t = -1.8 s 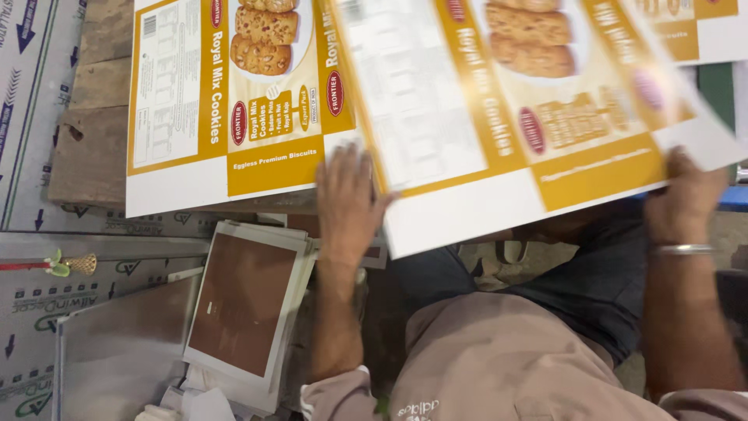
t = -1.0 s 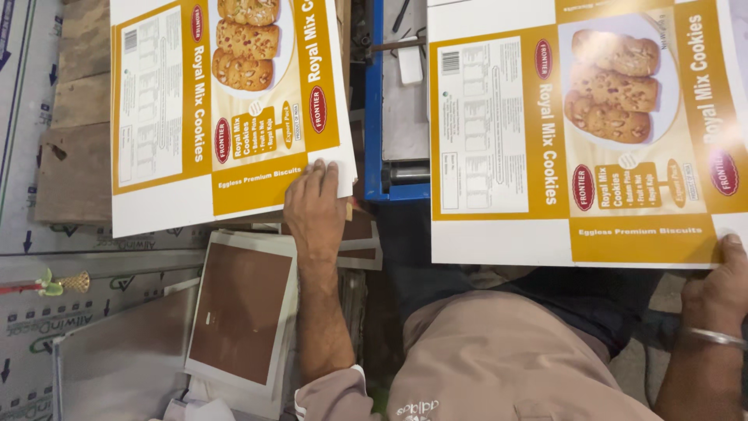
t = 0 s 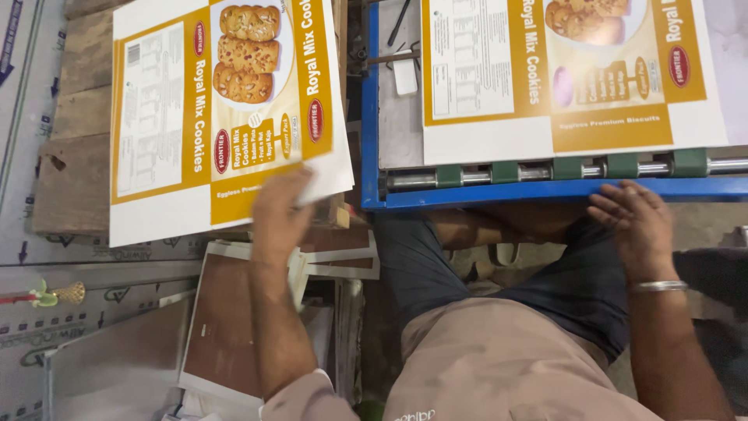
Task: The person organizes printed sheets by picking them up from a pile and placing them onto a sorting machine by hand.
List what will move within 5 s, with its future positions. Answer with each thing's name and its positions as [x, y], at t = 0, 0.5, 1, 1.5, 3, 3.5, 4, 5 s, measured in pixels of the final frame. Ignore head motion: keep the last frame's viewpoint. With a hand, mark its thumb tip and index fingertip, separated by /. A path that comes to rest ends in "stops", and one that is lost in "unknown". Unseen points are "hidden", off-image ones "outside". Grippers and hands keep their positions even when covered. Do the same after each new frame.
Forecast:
printed cookie box sheet: [228, 99] [366, 99] [573, 67] [575, 118] [595, 53] [595, 53] hidden hidden
printed cookie box sheet: hidden [221, 102] [221, 102] [221, 102] [355, 113] [543, 80] [578, 97] [569, 51]
left hand: [305, 199]/[302, 168] [494, 237]/[480, 190] [350, 185]/[332, 159] [331, 191]/[326, 170] [481, 227]/[473, 188] [346, 197]/[319, 166] [326, 189]/[320, 167] [333, 203]/[321, 176]
right hand: [634, 187]/[624, 181] [496, 198]/[484, 175] [708, 162]/[691, 144] [699, 233]/[702, 217] [497, 204]/[483, 179] [683, 162]/[696, 139] [716, 205]/[702, 193] [649, 173]/[636, 168]

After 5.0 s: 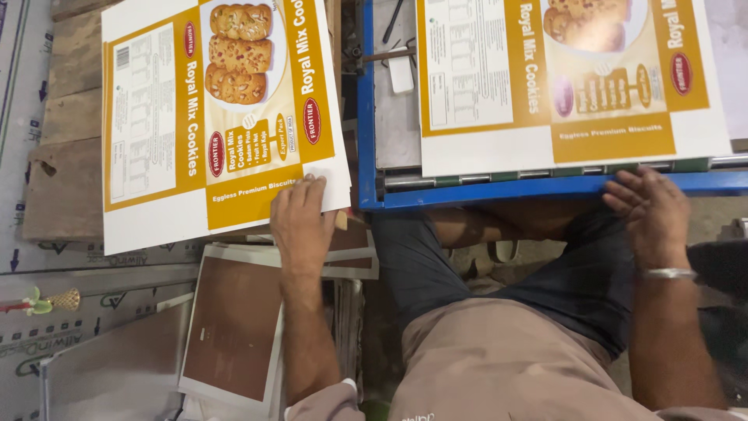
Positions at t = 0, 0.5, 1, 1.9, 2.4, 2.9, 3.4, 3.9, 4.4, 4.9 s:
printed cookie box sheet: [220, 105] [301, 111] [515, 82] [569, 90] [563, 59] [536, 55] [536, 55] hidden hidden hidden
printed cookie box sheet: hidden [214, 97] [214, 97] [214, 97] [214, 97] [237, 119] [473, 91] [564, 75] [565, 103] [564, 68]
left hand: [334, 208]/[322, 180] [421, 196]/[416, 167] [370, 203]/[338, 168] [323, 186]/[320, 164] [328, 192]/[322, 168] [325, 185]/[322, 155] [403, 204]/[376, 168] [330, 185]/[322, 159] [331, 169]/[318, 156] [335, 183]/[326, 160]
right hand: [651, 174]/[638, 169] [517, 203]/[498, 187] [658, 157]/[678, 127] [712, 189]/[695, 174] [659, 156]/[647, 148] [558, 188]/[542, 176] [619, 157]/[632, 125] [686, 154]/[687, 135] [701, 214]/[693, 197] [681, 156]/[666, 146]

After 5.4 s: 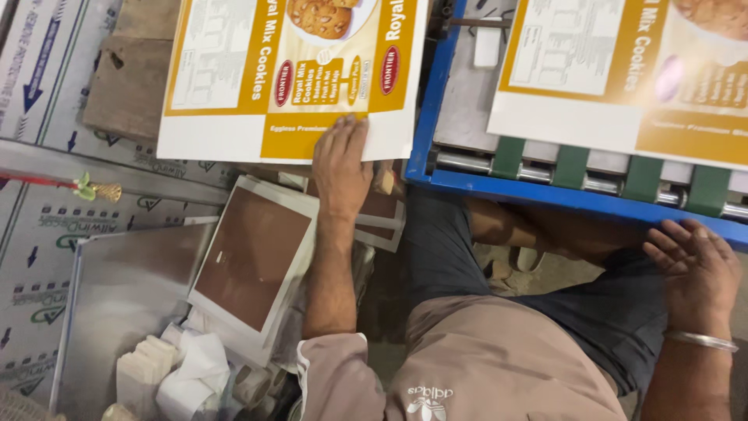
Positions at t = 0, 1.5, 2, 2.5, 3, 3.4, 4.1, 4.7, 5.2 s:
printed cookie box sheet: [292, 58] [666, 119] [690, 79] outside outside hidden hidden hidden hidden
printed cookie box sheet: hidden [312, 34] [312, 34] [291, 40] [502, 85] [660, 90] [657, 120] [675, 80] [675, 80]
printed cookie box sheet: hidden hidden hidden [303, 37] [303, 37] [303, 37] [303, 37] [303, 37] [368, 64]
left hand: [365, 147]/[364, 119] [381, 147]/[387, 124] [388, 154]/[389, 130] [336, 130]/[333, 102] [511, 225]/[504, 175] [385, 154]/[385, 121] [382, 146]/[381, 126] [385, 163]/[384, 134] [435, 179]/[438, 146]
right hand: [703, 232]/[688, 227] outside outside [660, 222]/[645, 210] [623, 194]/[634, 162] outside outside [707, 220]/[694, 212] [583, 221]/[567, 201]

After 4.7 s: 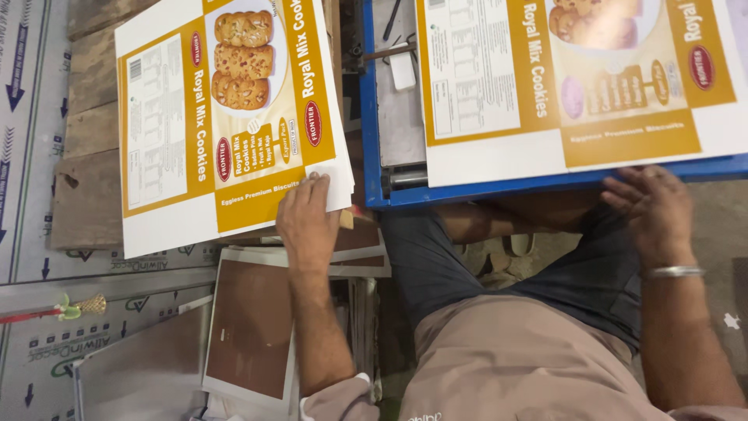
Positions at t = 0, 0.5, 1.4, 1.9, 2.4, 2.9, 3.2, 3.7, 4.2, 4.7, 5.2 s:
printed cookie box sheet: [228, 111] [290, 121] [587, 60] [576, 91] [562, 53] [537, 34] [537, 34] [537, 34] [537, 34] hidden hidden
printed cookie box sheet: hidden [226, 105] [226, 105] [226, 105] [226, 105] [226, 105] [217, 108] [414, 96] [594, 71] [583, 59] [585, 24]
left hand: [337, 202]/[327, 177] [387, 204]/[380, 174] [333, 186]/[326, 164] [330, 181]/[327, 165] [335, 185]/[328, 170] [340, 200]/[327, 175] [298, 177]/[289, 155] [477, 222]/[452, 178] [341, 182]/[336, 158] [341, 177]/[339, 157] [346, 183]/[342, 160]
right hand: [651, 169]/[638, 163] [535, 205]/[517, 188] [743, 158]/[738, 140] outside/[735, 190] [728, 130]/[712, 114] [684, 148]/[678, 141] [624, 159]/[607, 148] [573, 157]/[576, 127] [746, 176]/[739, 158] outside/[735, 138] [704, 128]/[696, 117]

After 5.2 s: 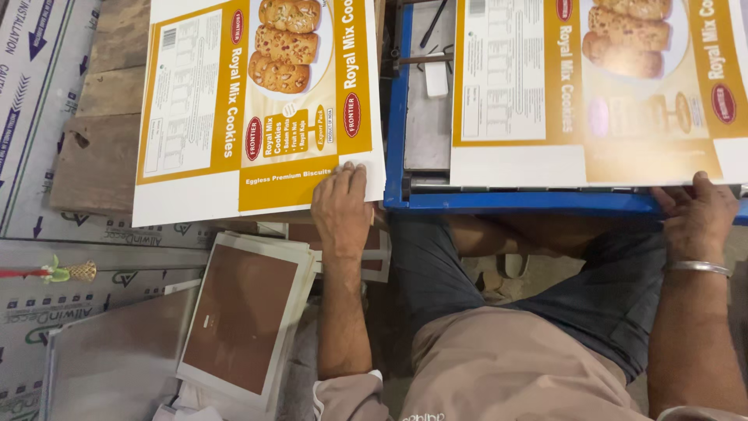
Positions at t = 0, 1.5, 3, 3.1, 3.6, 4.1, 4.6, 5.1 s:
printed cookie box sheet: [602, 64] [564, 9] hidden hidden hidden hidden hidden hidden
printed cookie box sheet: [259, 88] [600, 119] [590, 52] [590, 52] [590, 52] hidden hidden hidden
printed cookie box sheet: hidden [251, 90] [251, 90] [251, 90] [304, 117] [553, 111] [592, 107] [590, 22]
printed cookie box sheet: hidden hidden hidden hidden [262, 92] [262, 92] [262, 92] [254, 77]
stack of printed cookie box sheets: [259, 91] [259, 91] [259, 91] [259, 91] [259, 91] [259, 91] [259, 91] [255, 70]
left hand: [360, 189]/[360, 166] [359, 188]/[355, 162] [349, 191]/[343, 171] [351, 198]/[343, 171] [387, 201]/[385, 170] [420, 213]/[395, 178] [360, 195]/[354, 165] [346, 186]/[330, 161]
right hand: [702, 175]/[695, 165] [732, 208]/[723, 186] [613, 224]/[601, 215] [610, 225]/[596, 216] [555, 231]/[537, 216] [690, 191]/[704, 157] [726, 225]/[709, 204] [723, 170]/[706, 153]

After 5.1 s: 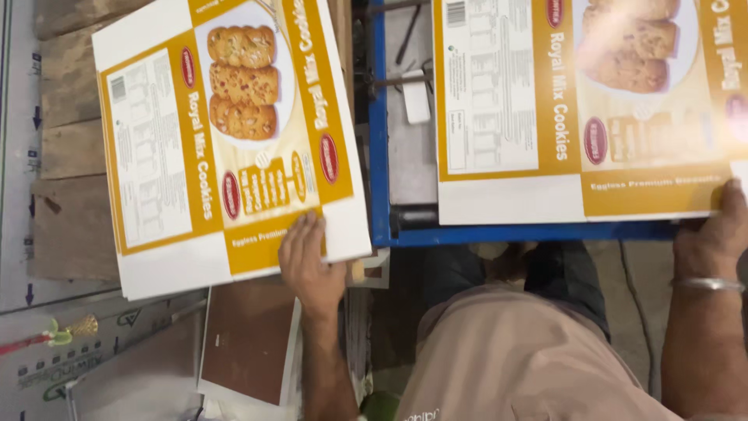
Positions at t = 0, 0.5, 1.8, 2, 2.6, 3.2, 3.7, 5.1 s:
printed cookie box sheet: [596, 76] outside outside outside hidden hidden hidden hidden
printed cookie box sheet: [228, 140] [218, 113] [616, 73] [615, 97] [613, 70] [602, 55] [602, 55] hidden
printed cookie box sheet: hidden hidden [234, 130] [234, 130] [234, 130] [234, 130] [339, 126] [588, 92]
stack of printed cookie box sheets: [228, 144] [214, 114] [234, 134] stops
left hand: [341, 243]/[322, 221] [349, 226]/[328, 206] [380, 246]/[355, 218] [364, 238]/[346, 219] [358, 230]/[341, 217] [354, 243]/[327, 218] [466, 223]/[462, 193] [340, 236]/[338, 221]
right hand: [738, 183]/[718, 161] [649, 188]/[638, 188] outside/[735, 166] outside/[736, 207] outside [687, 200]/[680, 191] [538, 241]/[507, 220] outside/[726, 136]

